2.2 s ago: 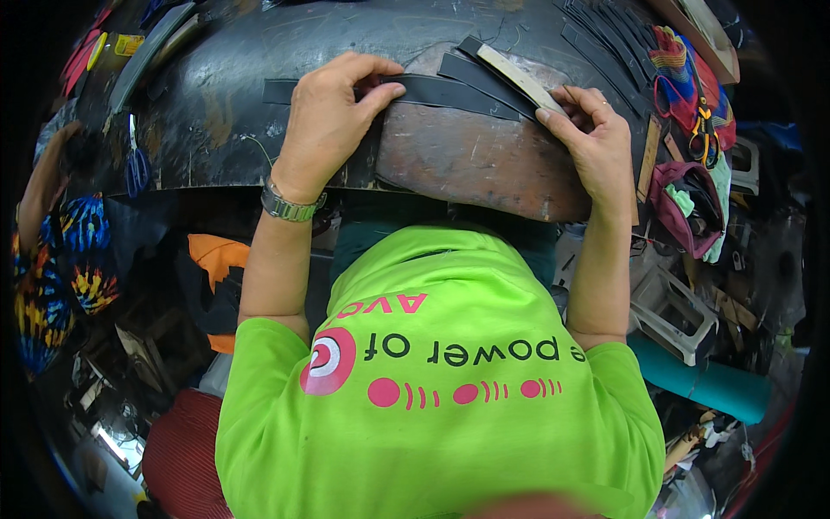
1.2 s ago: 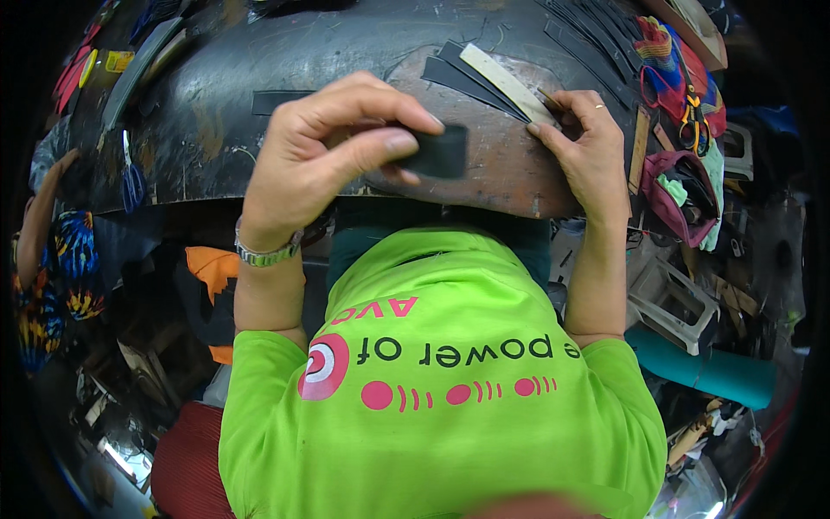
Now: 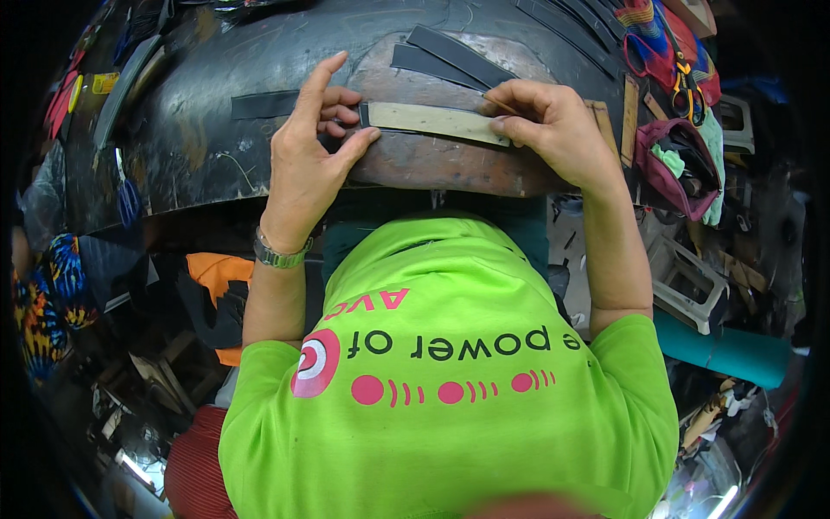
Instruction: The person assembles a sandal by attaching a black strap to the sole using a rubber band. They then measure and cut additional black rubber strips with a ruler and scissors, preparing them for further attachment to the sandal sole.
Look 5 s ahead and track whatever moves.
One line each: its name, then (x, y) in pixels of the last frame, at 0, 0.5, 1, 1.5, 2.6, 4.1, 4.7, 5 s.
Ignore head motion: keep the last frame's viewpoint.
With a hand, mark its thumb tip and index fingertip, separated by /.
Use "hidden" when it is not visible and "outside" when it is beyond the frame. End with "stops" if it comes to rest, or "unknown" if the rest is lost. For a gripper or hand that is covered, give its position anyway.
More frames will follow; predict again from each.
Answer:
thin brown marking stick: (502, 106) (493, 110) hidden hidden hidden hidden (495, 187) hidden
left hand: (372, 131)/(345, 53) (372, 131)/(370, 84) (369, 130)/(370, 113) (374, 133)/(377, 115) (417, 189)/(417, 147) (404, 180)/(463, 143) (412, 181)/(464, 141) (403, 158)/(418, 111)
right hand: (492, 123)/(484, 107) (482, 121)/(475, 104) (523, 140)/(519, 102) (507, 149)/(507, 122) (506, 148)/(509, 124) (513, 142)/(506, 128) (508, 158)/(490, 153) (501, 133)/(499, 110)

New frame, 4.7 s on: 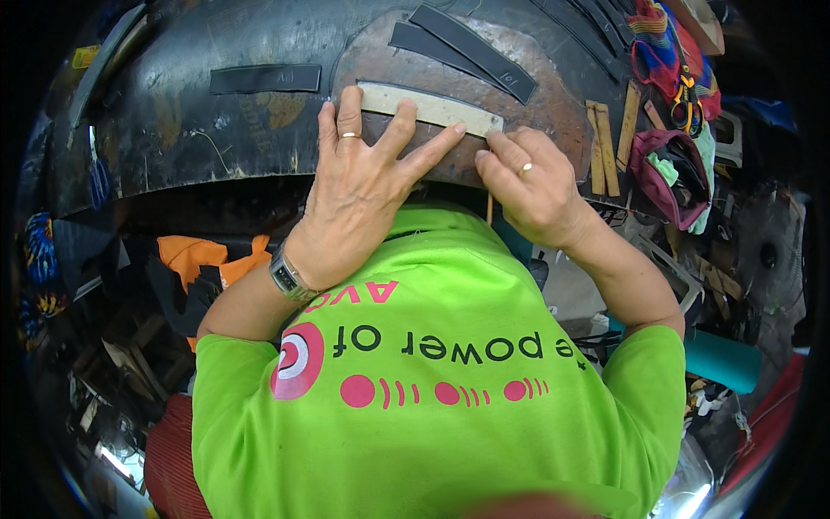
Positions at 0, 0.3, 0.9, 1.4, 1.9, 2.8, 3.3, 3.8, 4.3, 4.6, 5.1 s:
cream and olive flat ruler: (431, 108) (434, 110) (445, 121) (471, 135) (466, 153) (426, 113) stops
black rubber strip: (431, 106) (435, 109) (430, 107) (347, 87) (272, 79) stops
black rubber strip: (475, 51) (475, 51) (475, 51) (475, 51) (487, 56) (423, 118) (420, 116) (419, 114) (420, 111) stops
thin brown marking stick: (490, 182) hidden hidden hidden hidden (494, 106) (483, 115) hidden hidden hidden (550, 127)
left hand: (400, 169)/(460, 131) (393, 144)/(415, 95) (366, 117)/(370, 90) (354, 41)/(358, 12) (450, 33)/(457, 18) (360, 110)/(357, 70) (358, 105)/(361, 93) (359, 104)/(360, 94) (392, 170)/(406, 119) (406, 207)/(449, 140) (402, 193)/(466, 145)
right hand: (506, 153)/(488, 146) (502, 125)/(502, 102) (511, 137)/(511, 122) (525, 147)/(529, 133) (527, 156)/(527, 140) (482, 130)/(470, 105) (478, 130)/(471, 103) (489, 159)/(494, 129) (489, 156)/(494, 126) (500, 146)/(499, 124) (537, 130)/(527, 112)

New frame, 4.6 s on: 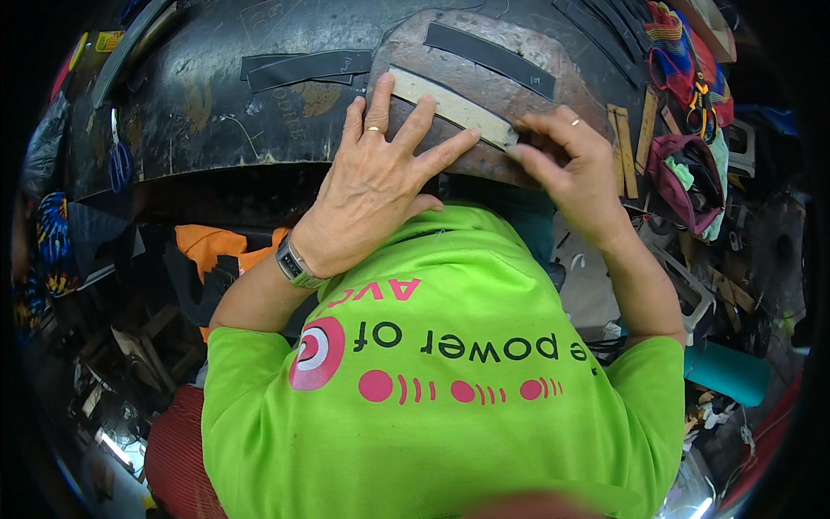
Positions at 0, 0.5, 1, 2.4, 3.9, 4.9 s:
cream and olive flat ruler: (450, 106) (456, 108) (452, 107) (451, 106) (533, 95) (533, 95)
black rubber strip: (450, 108) (455, 109) (452, 108) (451, 108) (466, 107) (432, 72)
thin brown marking stick: hidden (577, 127) (512, 180) hidden hidden (544, 15)
left hand: (433, 201)/(478, 136) (429, 188)/(494, 142) (433, 174)/(493, 142) (413, 138)/(437, 80) (414, 109)/(419, 39) (395, 72)/(399, 45)
right hand: (526, 145)/(525, 124) (562, 129)/(553, 112) (521, 160)/(507, 144) (506, 143)/(511, 118) (575, 72)/(565, 53) (534, 20)/(528, 5)

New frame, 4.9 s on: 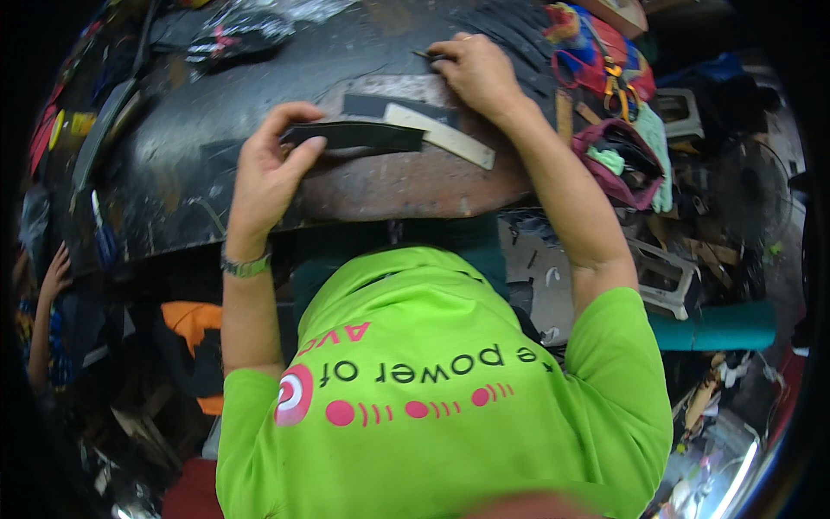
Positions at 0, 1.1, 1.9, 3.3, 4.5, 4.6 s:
black rubber strip: (353, 136) (369, 127) (369, 135) (366, 141) (387, 156) (387, 156)
yellow and black scissors: (615, 79) (578, 68) (433, 195) stops
left hand: (323, 143)/(322, 118) (361, 120)/(358, 80) (370, 142)/(348, 81) (374, 147)/(345, 84) (395, 165)/(370, 100) (395, 165)/(370, 100)
right hand: (439, 63)/(433, 49) (595, 99)/(563, 112) (421, 247)/(438, 236) (421, 256)/(443, 248) (420, 249)/(442, 243) (420, 248)/(440, 243)

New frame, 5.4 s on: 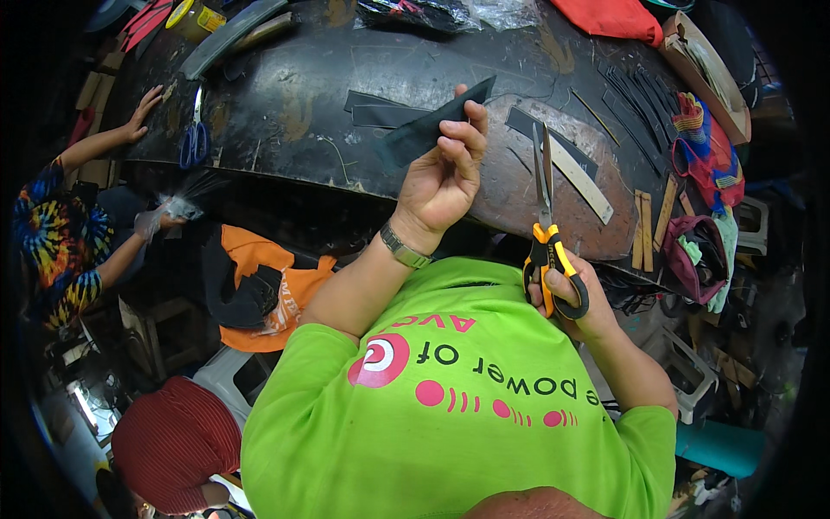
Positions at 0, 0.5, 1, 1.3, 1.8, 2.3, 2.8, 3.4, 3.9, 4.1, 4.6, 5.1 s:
black rubber strip: (432, 125) (459, 125) (511, 143) (500, 140) (498, 128) (498, 129) (497, 129) (494, 128) (494, 128) (501, 132) (506, 139) (504, 138)
yellow and black scissors: (546, 227) (544, 231) (547, 236) (547, 241) (550, 242) (547, 241) (547, 241) (547, 244) (546, 245) (547, 243) (548, 242) (580, 226)
left hand: (434, 124)/(456, 84) (455, 130)/(474, 87) (513, 169)/(497, 102) (513, 169)/(505, 107) (519, 172)/(517, 114) (519, 179)/(518, 114) (522, 178)/(514, 104) (521, 181)/(512, 105) (520, 178)/(510, 103) (524, 187)/(517, 110) (527, 192)/(510, 104) (511, 177)/(496, 105)
right hand: (540, 272)/(530, 262) (538, 274)/(528, 264) (551, 282)/(530, 270) (547, 290)/(542, 277) (546, 292)/(545, 277) (541, 292)/(547, 279) (541, 291)/(550, 281) (538, 293)/(548, 284) (537, 293)/(548, 288) (538, 290)/(548, 284) (539, 291)/(548, 283) (570, 274)/(587, 270)

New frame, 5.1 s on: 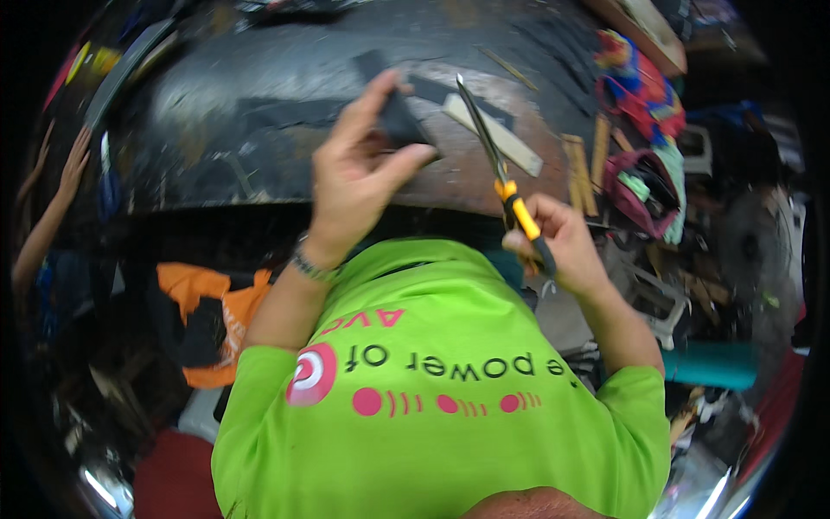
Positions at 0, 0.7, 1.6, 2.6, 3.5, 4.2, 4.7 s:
cream and olive flat ruler: (494, 135) (494, 135) (490, 130) (471, 124) (393, 131) (449, 147) (445, 152)
black rubber strip: (397, 109) (228, 132) (281, 105) stops
black rubber strip: (460, 99) (460, 99) (460, 99) (466, 101) (363, 94) (442, 123) (433, 126)
yellow and black scissors: (504, 186) (618, 94) (625, 103) stops
thin brown marking stick: (508, 69) (508, 69) (508, 69) (508, 69) hidden (506, 58) (527, 44)
left hand: (418, 149)/(387, 76) (230, 135)/(207, 101) (300, 117)/(304, 77) (429, 113)/(440, 87) (321, 140)/(322, 122) (409, 132)/(407, 108) (375, 153)/(376, 123)
right hand: (506, 237)/(524, 229) (643, 108)/(653, 98) (502, 149)/(518, 129) (495, 119)/(492, 104) (473, 85)/(486, 50) (512, 63)/(511, 50) (525, 61)/(525, 48)

